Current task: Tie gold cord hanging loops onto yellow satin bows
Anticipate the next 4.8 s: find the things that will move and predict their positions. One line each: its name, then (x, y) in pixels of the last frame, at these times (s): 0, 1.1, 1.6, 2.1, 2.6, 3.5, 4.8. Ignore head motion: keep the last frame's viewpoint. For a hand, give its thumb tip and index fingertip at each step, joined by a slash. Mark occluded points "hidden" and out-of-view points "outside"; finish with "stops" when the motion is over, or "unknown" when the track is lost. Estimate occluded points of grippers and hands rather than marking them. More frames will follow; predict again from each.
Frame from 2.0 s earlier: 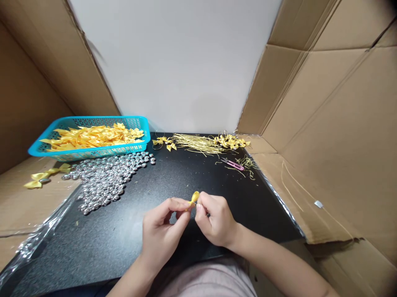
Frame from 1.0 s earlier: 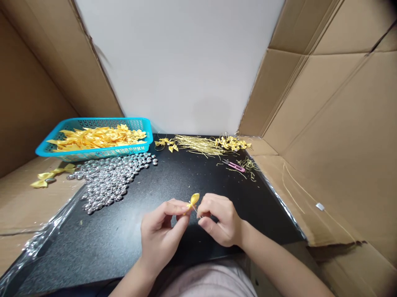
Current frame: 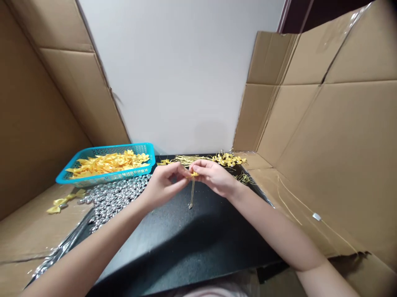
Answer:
yellow satin bow: (194, 175) (206, 176) (213, 187) (211, 190) (212, 193) (209, 187) (211, 178)
thin gold cord: (192, 191) (205, 163) (213, 167) (216, 165) (217, 175) (219, 168) (221, 170)
silver bead: (190, 205) (202, 188) (214, 195) (210, 193) (210, 195) hidden hidden
left hand: (189, 178)/(188, 181) (203, 176)/(206, 176) (211, 187)/(212, 189) (210, 189)/(211, 191) (210, 193)/(211, 196) (212, 181)/(211, 184) (210, 173)/(211, 173)
right hand: (188, 167)/(192, 170) (204, 139)/(207, 137) (214, 132)/(217, 130) (219, 132)/(221, 128) (230, 130)/(232, 131) (236, 131)/(238, 131) (231, 134)/(228, 135)

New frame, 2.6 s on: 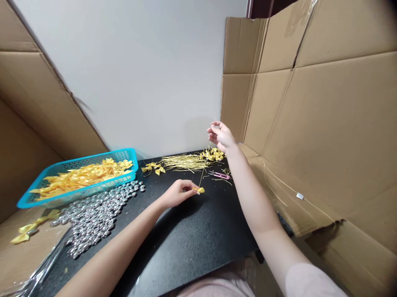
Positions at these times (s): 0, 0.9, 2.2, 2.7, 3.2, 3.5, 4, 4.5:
yellow satin bow: (200, 191) (195, 185) (195, 176) (184, 169) hidden hidden hidden hidden
thin gold cord: (203, 172) (206, 165) (207, 166) (204, 154) (192, 175) (189, 194) stops
left hand: (198, 191)/(199, 194) (196, 179)/(197, 182) (194, 171)/(196, 171) (189, 170)/(188, 166) (176, 199)/(181, 204) (182, 232)/(187, 227) (190, 250)/(188, 228) (210, 240)/(184, 221)
right hand: (210, 125)/(213, 125) (218, 125)/(219, 125) (213, 128)/(211, 130) (214, 121)/(216, 121) (205, 133)/(204, 134) (187, 156)/(188, 156) (179, 170)/(181, 167) unknown

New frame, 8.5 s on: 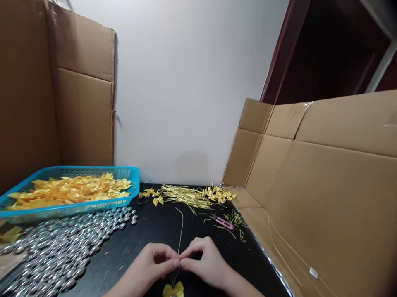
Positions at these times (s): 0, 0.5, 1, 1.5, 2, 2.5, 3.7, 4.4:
left hand: (183, 263)/(179, 269) (183, 266)/(183, 267) (182, 274)/(181, 274) (183, 274)/(180, 275) (184, 269)/(181, 257) (183, 266)/(179, 254) (182, 261)/(178, 255) (174, 239)/(171, 242)
right hand: (178, 266)/(178, 261) (184, 261)/(179, 260) (184, 263)/(180, 263) (184, 264)/(179, 266) (184, 264)/(179, 265) (184, 263)/(178, 263) (182, 263)/(182, 265) (187, 259)/(186, 264)

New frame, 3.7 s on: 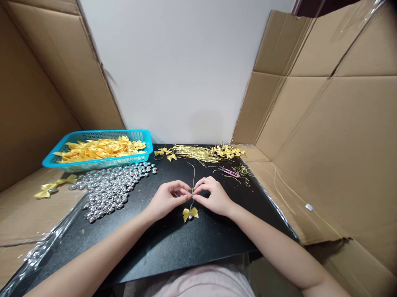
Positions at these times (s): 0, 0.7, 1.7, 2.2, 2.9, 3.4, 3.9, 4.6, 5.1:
thin gold cord: (193, 186) (192, 185) (190, 194) (190, 197) (190, 189) (193, 188) (193, 186) stops
left hand: (193, 196)/(190, 192) (184, 182)/(182, 185) (185, 193)/(187, 197) (187, 200)/(185, 204) (179, 181)/(180, 180) (189, 198)/(189, 200) (190, 198)/(191, 199) (190, 197)/(190, 196) (191, 194)/(191, 194)
right hand: (193, 197)/(193, 198) (196, 195)/(196, 197) (193, 203)/(193, 204) (191, 205)/(193, 207) (191, 201)/(191, 203) (194, 198)/(193, 200) (197, 185)/(191, 194) (197, 187)/(200, 188) (195, 186)/(201, 187)

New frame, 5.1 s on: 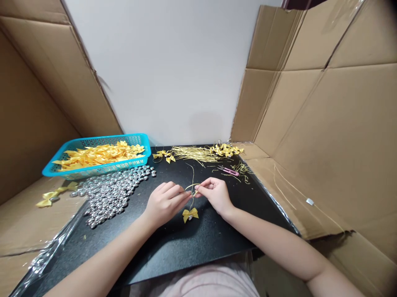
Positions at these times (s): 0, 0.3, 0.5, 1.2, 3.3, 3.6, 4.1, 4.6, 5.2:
left hand: (189, 195)/(190, 195) (192, 196)/(191, 193) (193, 197)/(192, 193) (192, 189)/(190, 186) unknown

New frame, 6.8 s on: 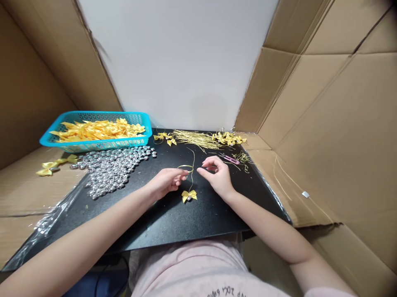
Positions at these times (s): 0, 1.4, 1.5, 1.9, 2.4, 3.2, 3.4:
right hand: (198, 169)/(202, 169) (195, 173)/(192, 175) stops

